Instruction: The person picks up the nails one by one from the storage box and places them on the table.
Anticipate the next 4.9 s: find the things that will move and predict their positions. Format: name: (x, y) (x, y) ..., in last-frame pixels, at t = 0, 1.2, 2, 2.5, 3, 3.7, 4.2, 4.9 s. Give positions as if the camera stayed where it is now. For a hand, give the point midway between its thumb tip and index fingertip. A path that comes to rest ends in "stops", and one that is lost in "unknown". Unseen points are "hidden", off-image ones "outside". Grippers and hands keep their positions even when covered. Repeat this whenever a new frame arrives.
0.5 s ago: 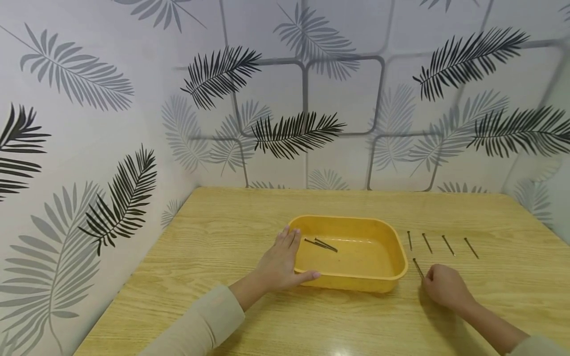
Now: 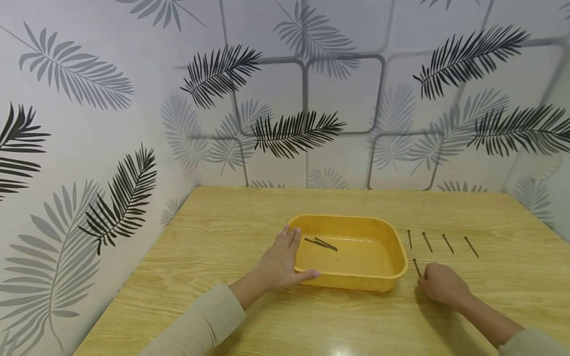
right hand: (415, 275) (411, 252) (392, 232) (371, 229) (354, 231) (336, 232) (331, 234) (323, 236)

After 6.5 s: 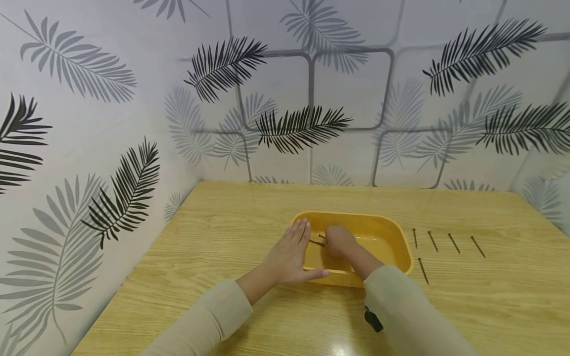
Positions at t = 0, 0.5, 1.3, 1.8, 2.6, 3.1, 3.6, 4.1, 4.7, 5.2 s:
dark metal nail: hidden hidden (332, 238) (337, 238) (342, 234) (349, 230) (364, 218) (373, 216) (389, 209) (406, 210)

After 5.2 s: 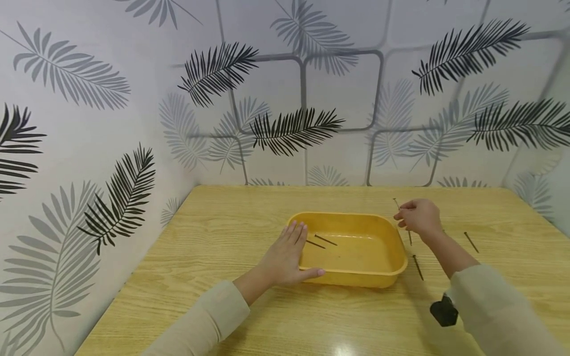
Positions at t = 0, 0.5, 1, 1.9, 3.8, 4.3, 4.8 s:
dark metal nail: (398, 208) (412, 213) (425, 223) (441, 246) hidden hidden (442, 271)
right hand: (392, 207) (404, 213) (415, 221) (432, 245) unknown

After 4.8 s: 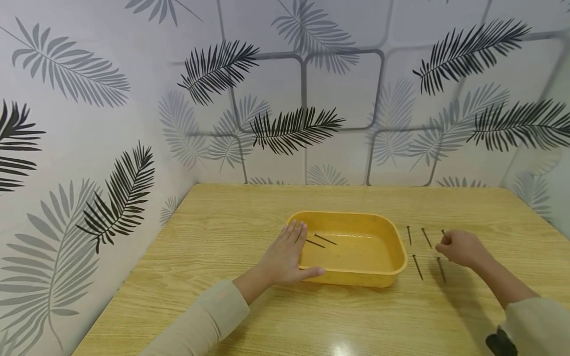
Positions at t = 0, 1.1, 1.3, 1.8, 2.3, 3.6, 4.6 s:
right hand: (429, 244) (396, 223) (390, 219) (379, 212) (360, 216) (331, 233) (316, 238)

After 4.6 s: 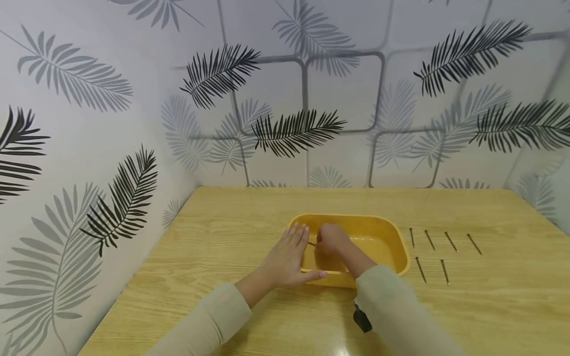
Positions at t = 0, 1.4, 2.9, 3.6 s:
dark metal nail: (313, 244) (316, 240) (341, 222) (353, 214)
right hand: (318, 241) (322, 240) (344, 224) (357, 218)

